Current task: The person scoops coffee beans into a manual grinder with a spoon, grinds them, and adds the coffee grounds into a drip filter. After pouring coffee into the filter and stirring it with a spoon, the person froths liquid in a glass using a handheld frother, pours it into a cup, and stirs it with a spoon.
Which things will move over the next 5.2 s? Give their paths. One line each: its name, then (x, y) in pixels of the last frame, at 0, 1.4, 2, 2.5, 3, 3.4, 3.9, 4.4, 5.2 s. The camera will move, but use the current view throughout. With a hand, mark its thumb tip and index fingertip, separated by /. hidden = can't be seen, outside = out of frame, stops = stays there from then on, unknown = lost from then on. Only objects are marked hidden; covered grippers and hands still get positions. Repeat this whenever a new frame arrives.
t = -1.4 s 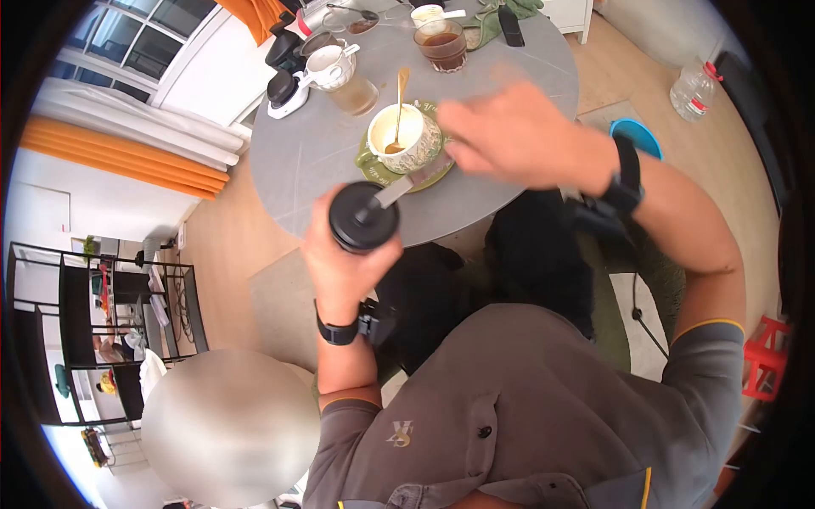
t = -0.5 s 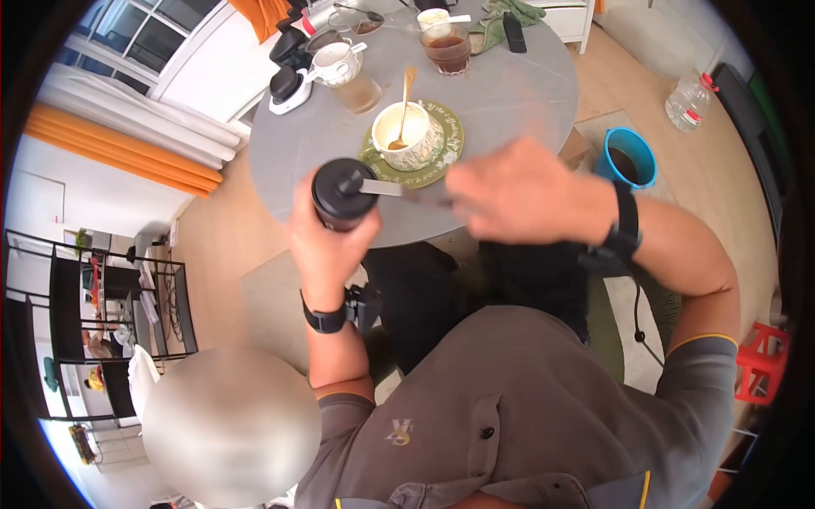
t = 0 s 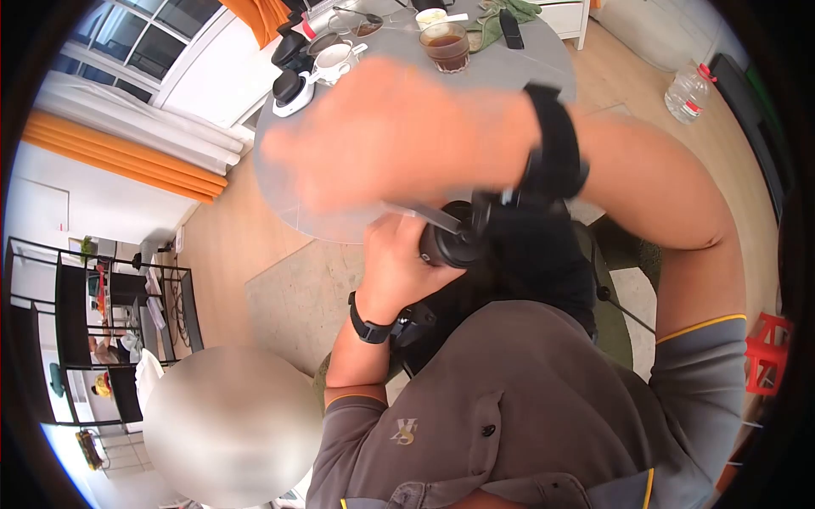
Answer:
black cylindrical grinder body: (443, 244) (457, 195) (378, 183) (438, 246) (450, 202) (403, 228) (340, 156) (332, 156) (347, 168)
metal crank handle with black lid and knob: (414, 211) hidden (429, 196) (437, 180) (468, 210) (414, 151) (366, 133) (363, 118) (306, 195)
clear grinder catch cup: hidden hidden hidden hidden hidden hidden (377, 205) (377, 197) (416, 199)
left hand: (455, 249)/(440, 205) (447, 226)/(436, 183) (400, 194)/(372, 153) (453, 251)/(433, 202) (450, 215)/(441, 170) (436, 240)/(405, 191) (367, 149)/(344, 118) (361, 145)/(340, 123) (355, 175)/(341, 127)
right hand: (337, 177)/(336, 151) (400, 314)/(407, 286) (477, 251)/(484, 233) (407, 115)/(412, 94) (440, 314)/(455, 297) (406, 97)/(408, 82) (400, 146)/(407, 126) (407, 105)/(384, 85) (423, 173)/(408, 196)

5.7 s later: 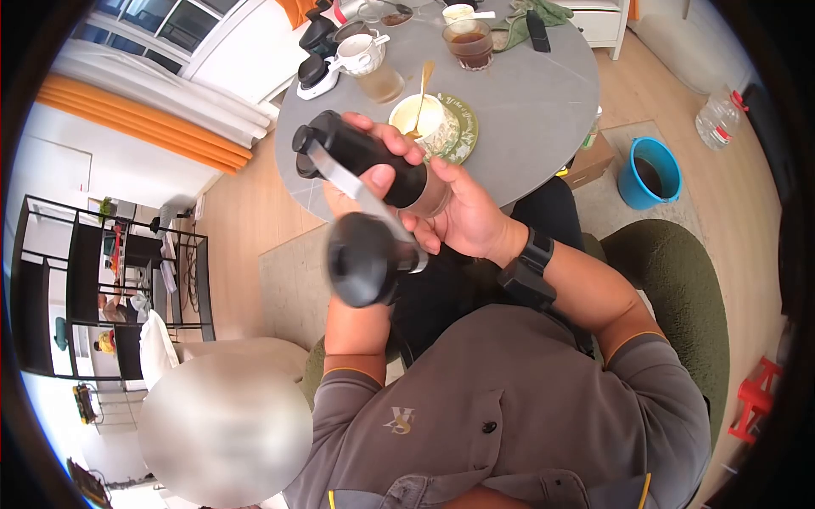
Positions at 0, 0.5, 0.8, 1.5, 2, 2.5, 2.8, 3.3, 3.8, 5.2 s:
black cylindrical grinder body: (363, 159) (363, 167) (379, 167) (342, 188) (456, 257) (356, 173) (372, 178) (339, 180) (353, 194) (420, 185)
metal crank handle with black lid and knob: (357, 193) (426, 168) (409, 198) (396, 158) (401, 165) (406, 172) (426, 178) (522, 86) (498, 101) (511, 102)
clear grinder catch cup: (429, 192) hidden hidden hidden hidden hidden hidden (367, 229) hidden (475, 204)
left hand: (381, 170)/(363, 119) (401, 167)/(368, 141) (405, 175)/(377, 144) (374, 188)/(334, 153) (463, 253)/(455, 204) (382, 179)/(347, 147) (389, 179)/(356, 149) (380, 188)/(355, 160) (399, 204)/(359, 163) (465, 208)/(430, 140)
right hand: (437, 154)/(397, 168) (516, 130)/(465, 136) (439, 280)/(434, 245) (444, 155)/(451, 133) (344, 218)/(344, 193) (472, 207)/(465, 188) (480, 212)/(479, 194) (551, 125)/(559, 124) (528, 120)/(536, 113) (467, 148)/(448, 176)

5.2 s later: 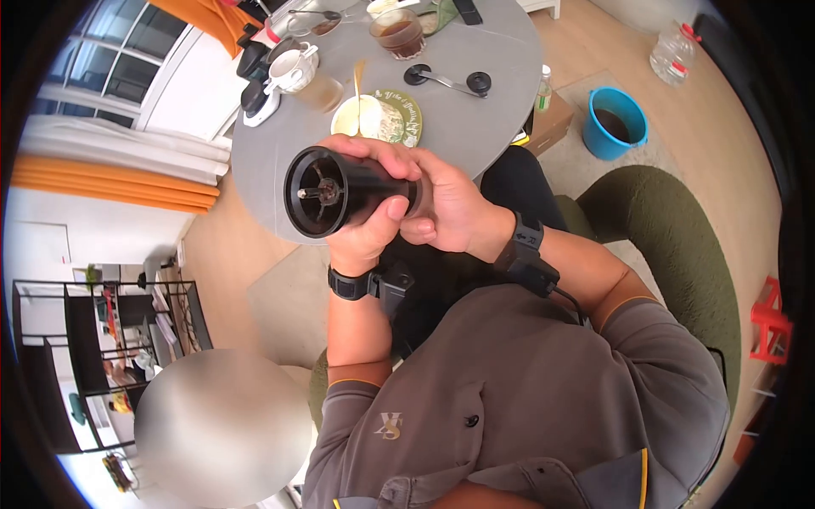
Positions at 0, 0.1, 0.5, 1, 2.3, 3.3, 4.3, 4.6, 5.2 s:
black cylindrical grinder body: (354, 191) (358, 186) (356, 152) (361, 143) (348, 162) (280, 207) (260, 219) (258, 221) (253, 218)
clear grinder catch cup: (422, 195) (423, 192) (430, 173) (433, 173) (422, 181) (398, 71) (274, 60) (269, 60) outside
left hand: (405, 204)/(355, 142) (410, 194)/(359, 136) (382, 145)/(340, 110) (374, 140)/(346, 99) (361, 171)/(329, 111) (277, 202)/(272, 184) (266, 214)/(260, 201) (264, 214)/(257, 201) (261, 213)/(252, 199)
right hand: (405, 140)/(392, 172) (405, 140)/(395, 168) (434, 118)/(402, 143) (444, 133)/(401, 162) (440, 145)/(399, 163) (417, 24)/(367, 71) (258, 73)/(265, 44) (249, 65)/(263, 41) outside

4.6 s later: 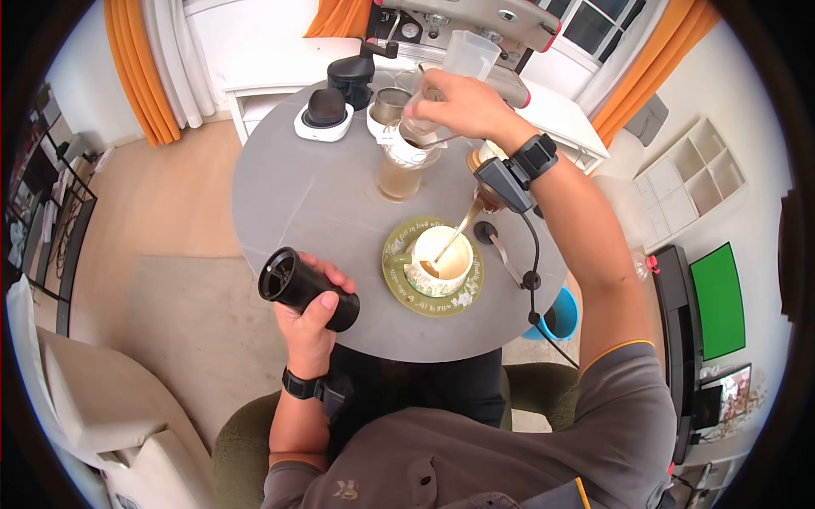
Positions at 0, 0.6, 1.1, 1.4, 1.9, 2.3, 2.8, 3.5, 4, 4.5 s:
black cylindrical grinder body: (308, 289) (325, 297) (307, 223) (316, 209) (322, 216) stops
clear grinder catch cup: (423, 120) (551, 85) (578, 149) (569, 182) (537, 200) (496, 208) (408, 118) (383, 88) stops
small silver spoon: (436, 141) (436, 141) (436, 141) (436, 141) (436, 141) (436, 141) (436, 141) (435, 133) (444, 128) (455, 98)
left hand: (332, 294)/(310, 258) (351, 304)/(320, 261) (323, 230)/(304, 200) (335, 218)/(320, 188) (334, 228)/(311, 192) (463, 258)/(453, 140) (444, 156)/(421, 103) (395, 118)/(384, 69) (394, 114)/(398, 66) (391, 113)/(392, 65)
right hand: (412, 108)/(429, 93) (576, 67)/(525, 70) (604, 126)/(555, 123) (591, 164)/(547, 164) (567, 193)/(518, 176) (527, 169)/(477, 190) (500, 121)/(484, 126) (451, 121)/(441, 119) (464, 122)/(451, 120) (480, 114)/(467, 112)

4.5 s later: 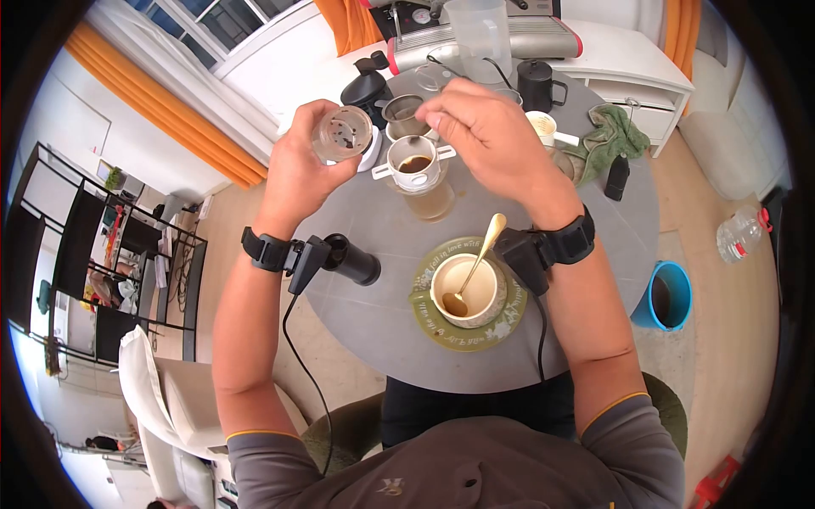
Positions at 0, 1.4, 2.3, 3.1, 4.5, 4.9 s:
clear grinder catch cup: (341, 134) (361, 123) (380, 116) (387, 115) (303, 116) (329, 299)
small silver spoon: (410, 112) (380, 133) (405, 120) (409, 119) (428, 157) (428, 157)
left hand: (355, 157)/(334, 108) (376, 145)/(363, 90) (377, 132)/(381, 83) (373, 134)/(386, 86) (334, 137)/(298, 90) (361, 339)/(326, 246)
right hand: (435, 122)/(429, 122) (415, 136)/(415, 136) (443, 116)/(428, 106) (448, 108)/(437, 101) (449, 123)/(459, 119) (401, 343)/(363, 270)

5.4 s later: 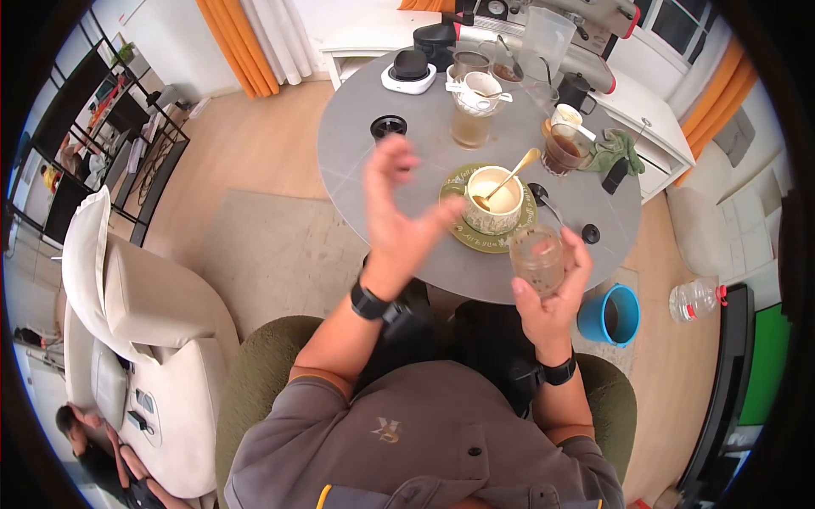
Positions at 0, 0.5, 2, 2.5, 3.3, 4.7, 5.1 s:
black cylindrical grinder body: (388, 131) (382, 145) (468, 241) (465, 248) (459, 250) (472, 276) (465, 274)
metal crank handle with black lid and knob: (560, 215) (560, 215) (560, 215) (560, 215) (560, 215) (628, 284) (528, 308)
clear grinder catch cup: (539, 258) (494, 299) (513, 298) (503, 301) (504, 296) hidden hidden
left hand: (462, 204)/(405, 145) (406, 147)/(392, 136) (467, 230)/(485, 212) (460, 249)/(483, 221) (449, 251)/(473, 219) (483, 293)/(478, 250) (479, 291)/(476, 246)
right hand: (513, 281)/(561, 231) (476, 324)/(505, 270) (484, 310)/(529, 268) (474, 314)/(520, 269) (471, 316)/(501, 260) (620, 326)/(632, 319) (557, 341)/(553, 323)

